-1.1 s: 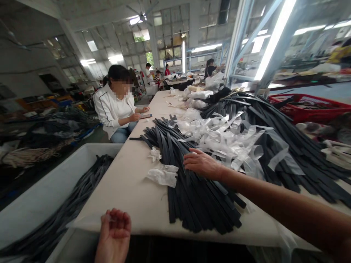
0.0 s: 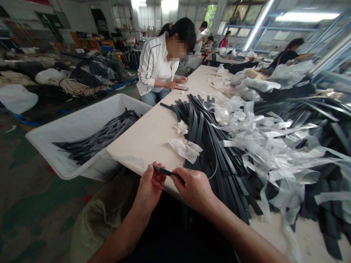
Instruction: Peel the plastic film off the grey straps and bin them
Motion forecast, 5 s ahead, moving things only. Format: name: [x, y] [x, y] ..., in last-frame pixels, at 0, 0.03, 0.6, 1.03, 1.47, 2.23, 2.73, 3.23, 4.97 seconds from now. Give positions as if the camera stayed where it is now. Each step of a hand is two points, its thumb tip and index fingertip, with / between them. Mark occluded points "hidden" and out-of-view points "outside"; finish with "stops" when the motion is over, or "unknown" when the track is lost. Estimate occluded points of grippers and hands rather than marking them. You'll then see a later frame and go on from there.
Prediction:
clear plastic sleeve: [134, 164] [131, 162] [115, 173] [69, 199] [119, 199] [147, 186] [155, 200] [138, 235] [187, 200]
dark grey strap: [206, 178] [203, 178] [169, 198] [170, 223] [168, 224] [175, 215] [167, 216] [152, 257] [180, 200]
left hand: [154, 164]/[155, 165] [155, 164]/[155, 166] [143, 187]/[148, 185] [115, 206]/[120, 200] [129, 206]/[134, 200] [151, 187]/[153, 187] [143, 190]/[159, 187] [97, 174]/[102, 167] [78, 200]/[84, 197]
right hand: [173, 176]/[174, 180] [171, 175]/[172, 179] [172, 200]/[158, 182] [187, 230]/[168, 205] [192, 226]/[174, 205] [198, 236]/[181, 233] [170, 226]/[162, 228] [217, 239]/[209, 245] unknown

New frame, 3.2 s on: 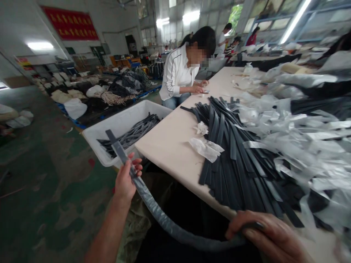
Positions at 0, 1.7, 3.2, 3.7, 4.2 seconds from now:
clear plastic sleeve: [160, 217] [206, 192] hidden hidden hidden
dark grey strap: [173, 229] [198, 191] hidden hidden hidden
left hand: [130, 160]/[133, 156] [119, 175]/[121, 176] [190, 160]/[187, 148] unknown

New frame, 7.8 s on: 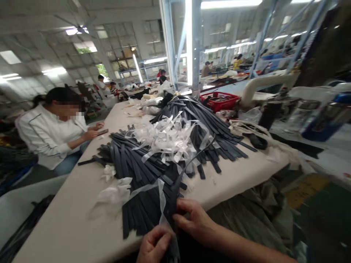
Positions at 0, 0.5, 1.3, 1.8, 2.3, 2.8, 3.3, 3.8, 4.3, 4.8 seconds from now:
clear plastic sleeve: hidden [139, 223] [125, 203] [137, 198] [129, 210] outside outside outside outside outside
dark grey strap: [183, 174] [183, 204] [194, 225] [196, 222] [139, 257] outside outside outside outside outside
right hand: [178, 223]/[176, 227] [143, 245]/[148, 244] [162, 231]/[166, 240] [154, 231]/[157, 238] [150, 243]/[140, 237] outside outside outside outside outside

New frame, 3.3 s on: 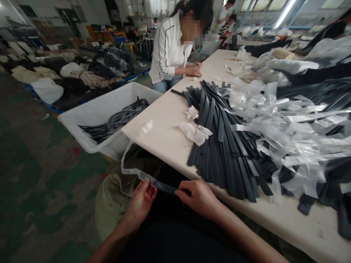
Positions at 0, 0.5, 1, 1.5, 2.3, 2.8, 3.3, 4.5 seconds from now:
clear plastic sleeve: [126, 168] [140, 164] [147, 168] [156, 168] [161, 174] [159, 170] [165, 172] [121, 156]
dark grey strap: [170, 190] [172, 185] [174, 185] [175, 183] [175, 180] [180, 183] [179, 184] [148, 191]
left hand: [149, 180]/[146, 180] [159, 178]/[157, 179] [161, 175]/[158, 176] [166, 178]/[163, 176] [171, 180]/[170, 179] [166, 175]/[164, 175] [172, 178]/[169, 179] [134, 151]/[133, 149]
right hand: [179, 192]/[183, 200] [176, 189]/[180, 196] [183, 190]/[187, 198] [182, 184]/[185, 193] [179, 185]/[184, 193] [187, 188]/[189, 193] [183, 188]/[180, 187] [254, 223]/[213, 223]

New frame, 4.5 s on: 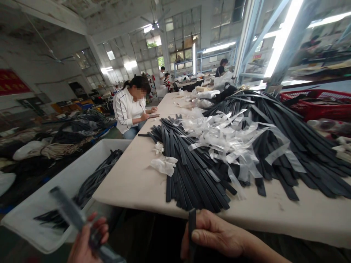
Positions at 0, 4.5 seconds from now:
left hand: [102, 217]/[104, 214] [234, 175]/[227, 171]

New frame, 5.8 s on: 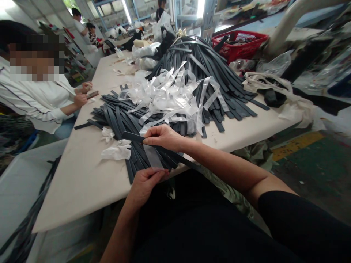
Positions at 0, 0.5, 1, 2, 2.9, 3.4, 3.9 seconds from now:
dark grey strap: [181, 159] [181, 168] [170, 168] [171, 166] [172, 163] [156, 171] [55, 262]
clear plastic sleeve: [152, 153] [140, 135] [139, 139] [131, 143] [148, 148] [112, 157] hidden
left hand: [165, 171]/[167, 172] [144, 150]/[144, 153] [153, 156]/[153, 157] [149, 156]/[150, 154] [164, 161]/[167, 159] [159, 174]/[162, 168] outside
right hand: [143, 141]/[146, 143] [174, 168]/[177, 171] [168, 170]/[171, 173] [171, 167]/[174, 171] [170, 167]/[168, 168] [162, 178]/[162, 186] [125, 225]/[128, 231]

